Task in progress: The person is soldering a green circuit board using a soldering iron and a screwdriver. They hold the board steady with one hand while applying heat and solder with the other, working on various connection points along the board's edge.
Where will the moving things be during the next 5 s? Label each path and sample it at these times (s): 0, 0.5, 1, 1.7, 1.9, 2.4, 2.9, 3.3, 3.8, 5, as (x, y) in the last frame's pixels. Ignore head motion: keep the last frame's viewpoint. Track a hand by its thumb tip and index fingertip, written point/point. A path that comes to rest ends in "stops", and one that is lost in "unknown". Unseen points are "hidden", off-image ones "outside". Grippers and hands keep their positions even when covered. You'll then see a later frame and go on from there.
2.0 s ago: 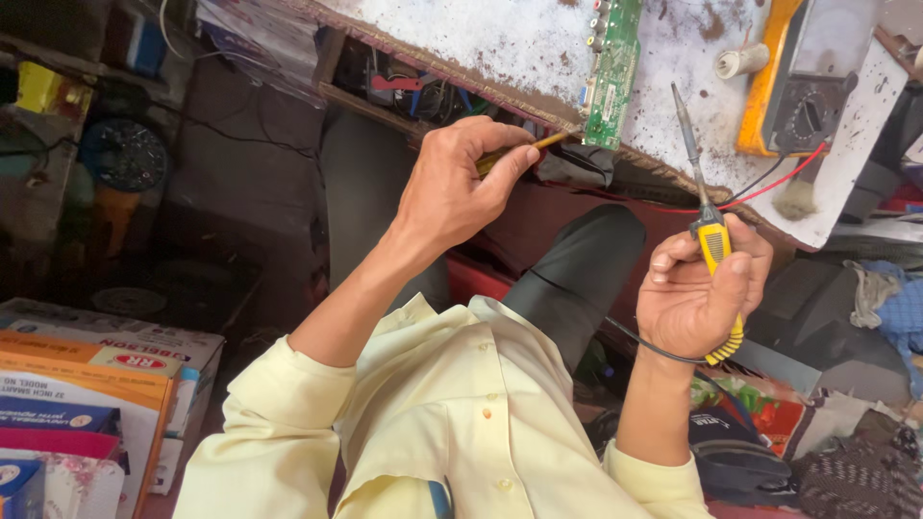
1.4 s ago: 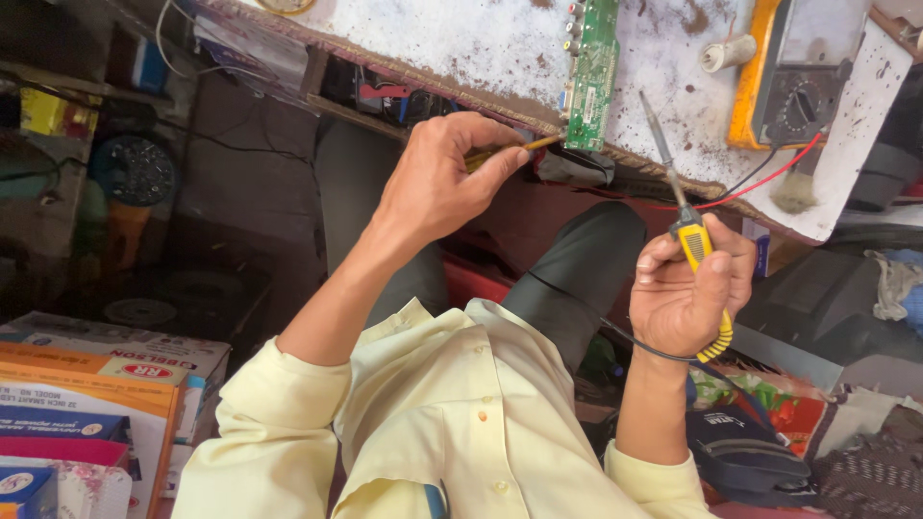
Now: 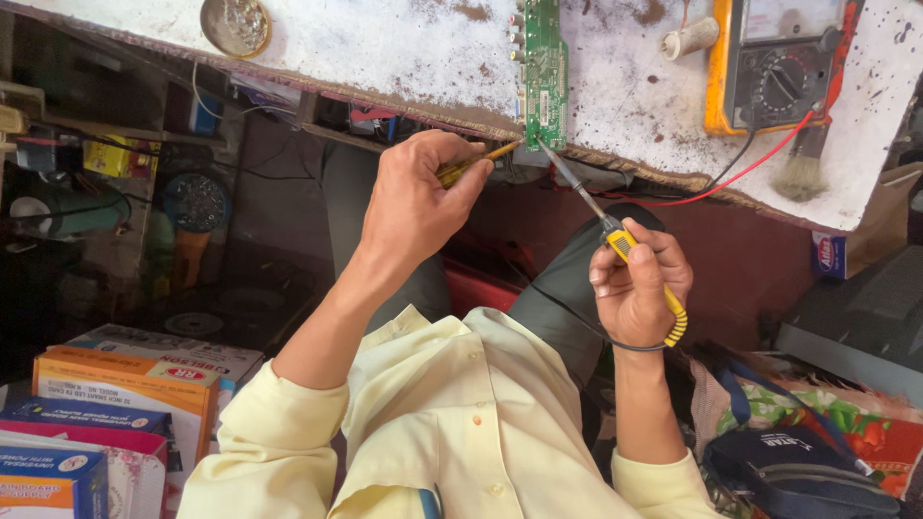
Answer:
yellow soldering iron: (614, 232) (618, 235) (614, 228) (610, 236) (612, 234) (605, 237) (617, 224) (643, 189) (670, 119) (643, 192)
right hand: (642, 251)/(631, 228) (648, 255)/(635, 234) (641, 241)/(625, 226) (632, 256)/(626, 232) (633, 249)/(625, 230) (620, 260)/(619, 236) (643, 240)/(634, 218) (675, 199)/(660, 178) (719, 107)/(688, 103) (666, 206)/(660, 193)

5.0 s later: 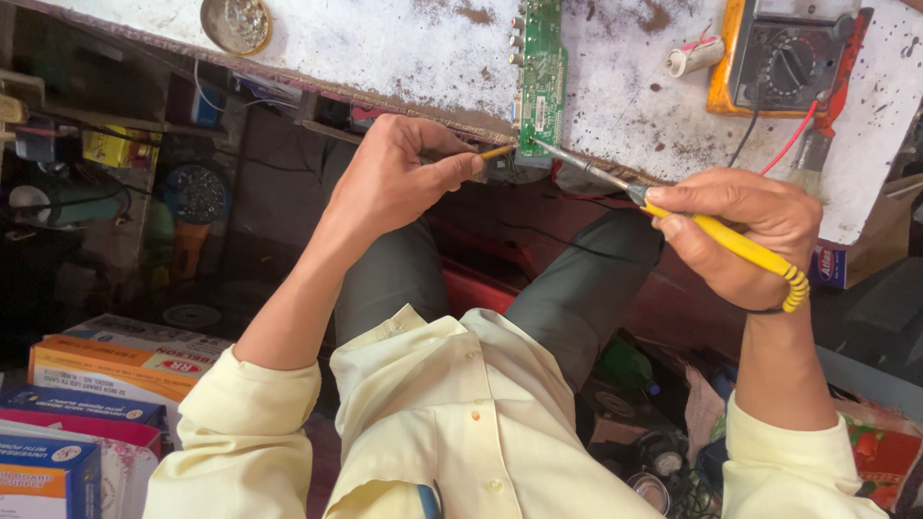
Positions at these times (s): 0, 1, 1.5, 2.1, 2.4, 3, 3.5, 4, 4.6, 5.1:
yellow soldering iron: (649, 199) (648, 191) (642, 197) (632, 213) (651, 211) (623, 225) (614, 232) (602, 241) (595, 250) (613, 241)
right hand: (671, 215)/(666, 201) (668, 209)/(659, 186) (658, 219)/(655, 191) (647, 229)/(646, 204) (671, 227)/(667, 202) (652, 239)/(641, 221) (640, 248)/(628, 230) (620, 261)/(614, 240) (609, 272)/(607, 248) (634, 261)/(628, 239)

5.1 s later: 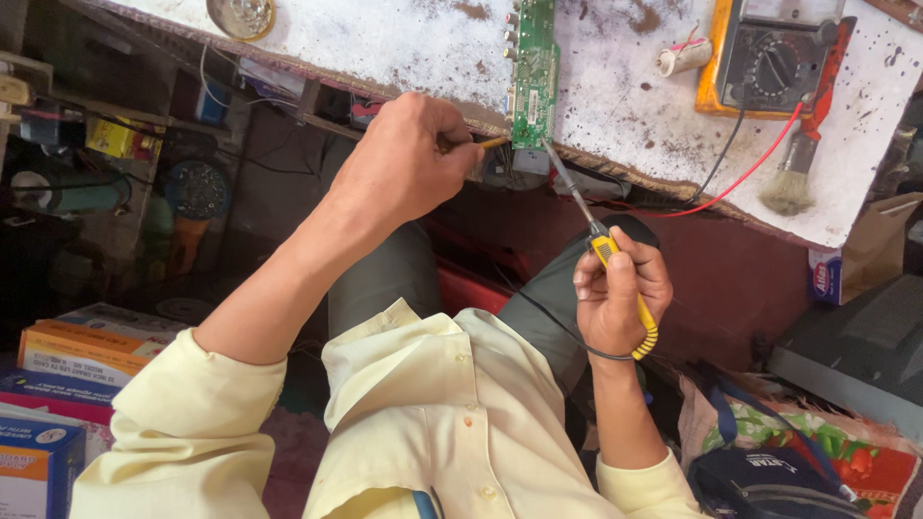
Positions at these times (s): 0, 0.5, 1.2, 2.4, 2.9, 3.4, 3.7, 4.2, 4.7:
yellow soldering iron: (601, 238) (595, 235) (590, 240) (592, 237) (628, 242) (611, 230) stops
small yellow screwdriver: (470, 147) (472, 146) (475, 147) hidden (451, 169) (469, 165) stops
left hand: (475, 151)/(465, 146) (475, 151)/(463, 147) (477, 149)/(463, 143) (426, 151)/(424, 156) (445, 177)/(441, 174) (470, 165)/(469, 169) (476, 162)/(474, 171) (477, 157)/(476, 161) (484, 166)/(478, 174)
right hand: (621, 257)/(616, 236) (618, 251)/(608, 233) (608, 257)/(602, 241) (612, 258)/(606, 236) (650, 265)/(643, 244) (637, 248)/(628, 228) (641, 239)/(632, 219) (635, 241)/(629, 220) (633, 246)/(630, 224)

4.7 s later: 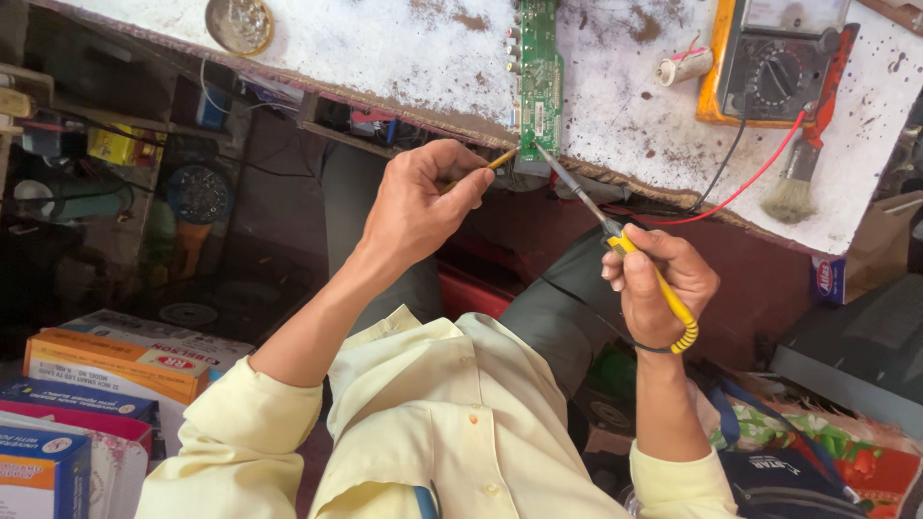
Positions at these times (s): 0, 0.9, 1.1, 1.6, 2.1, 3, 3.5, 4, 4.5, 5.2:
yellow soldering iron: (617, 235) (640, 208) (644, 199) (646, 190) (643, 195) (626, 222) (637, 227) (631, 222) (637, 230) (625, 235)
left hand: (486, 176)/(481, 183) (485, 172)/(478, 179) (486, 172)/(480, 180) (486, 174)/(478, 185) (485, 170)/(476, 188) (487, 157)/(474, 177) (474, 174)/(469, 159) (511, 154)/(509, 136) stops
right hand: (635, 255)/(633, 233) (664, 218)/(656, 199) (667, 216)/(659, 191) (672, 208)/(656, 182) (664, 216)/(653, 188) (635, 246)/(634, 219) (654, 240)/(654, 218) (650, 237)/(648, 216) (660, 245)/(658, 226) (658, 245)/(645, 228)

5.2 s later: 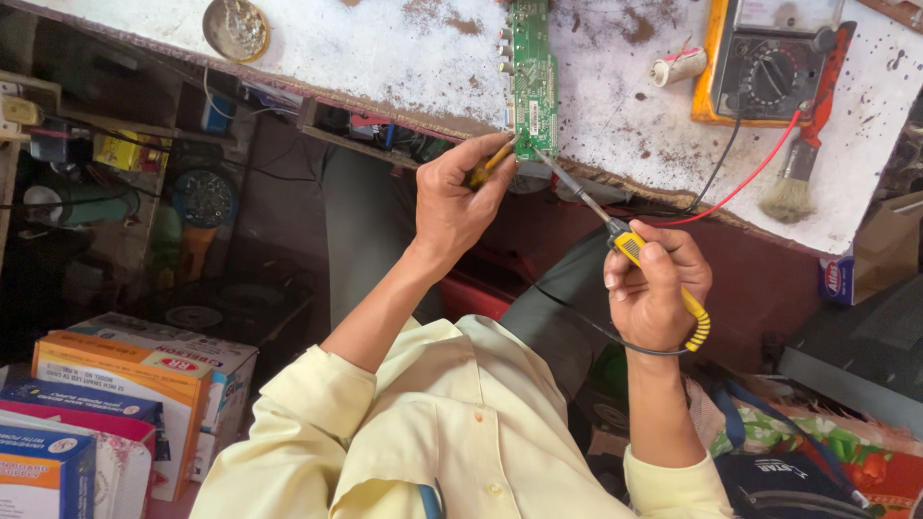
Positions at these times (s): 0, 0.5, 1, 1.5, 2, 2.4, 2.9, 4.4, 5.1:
yellow soldering iron: (622, 236) (612, 239) (625, 230) (628, 235) (612, 234) (606, 236) (615, 234) (610, 244) (598, 245)
small yellow screwdriver: (487, 166) (463, 163) (478, 154) (471, 145) (457, 150) (459, 149) (461, 153) (485, 138) (476, 150)
left hand: (513, 158)/(508, 136) (495, 150)/(501, 154) (505, 134)/(520, 147) (514, 143)/(519, 150) (504, 140)/(486, 156) (466, 159)/(468, 167) (496, 142)/(503, 150) (529, 138)/(523, 150) (512, 148)/(503, 141)
right hand: (655, 246)/(642, 230) (641, 252)/(632, 233) (657, 242)/(644, 225) (660, 247)/(644, 230) (641, 246)/(628, 230) (634, 251)/(624, 232) (643, 248)/(631, 229) (637, 259)/(626, 241) (616, 267)/(616, 246)

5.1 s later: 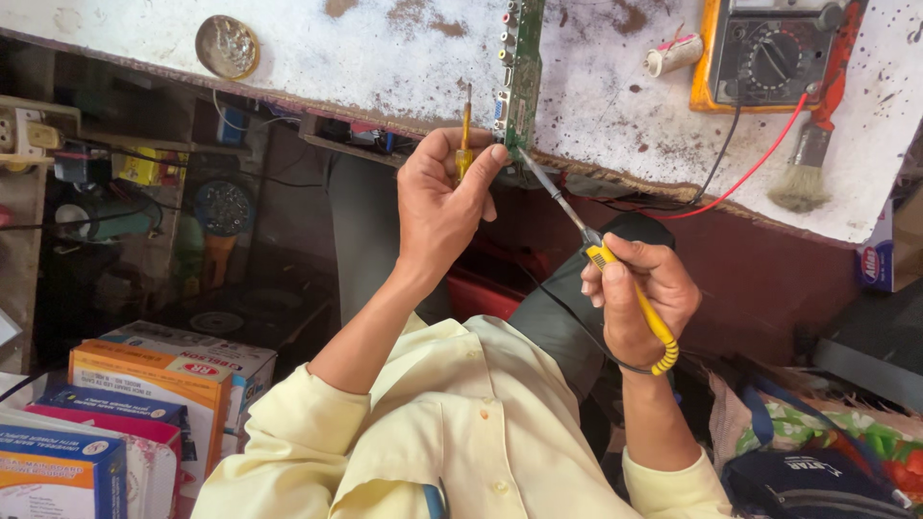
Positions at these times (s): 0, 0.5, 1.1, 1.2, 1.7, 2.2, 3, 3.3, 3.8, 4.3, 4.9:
yellow soldering iron: (594, 245) (600, 241) (595, 245) (593, 246) (585, 253) (575, 252) (569, 245) (566, 245) (611, 230) (620, 225) (611, 230)
left hand: (500, 151)/(492, 144) (500, 154)/(490, 144) (501, 151)/(492, 141) (501, 150)/(492, 142) (500, 152)/(493, 149) (504, 150)/(497, 148) (509, 151)/(501, 119) (510, 149)/(504, 126) (506, 150)/(498, 126) stops
right hand: (613, 267)/(613, 246) (625, 260)/(620, 238) (615, 266)/(616, 245) (610, 270)/(612, 246) (598, 273)/(602, 252) (579, 276)/(577, 248) (573, 268)/(570, 242) (570, 269)/(569, 243) (628, 248)/(625, 225) (654, 240)/(642, 219) (640, 242)/(627, 222)

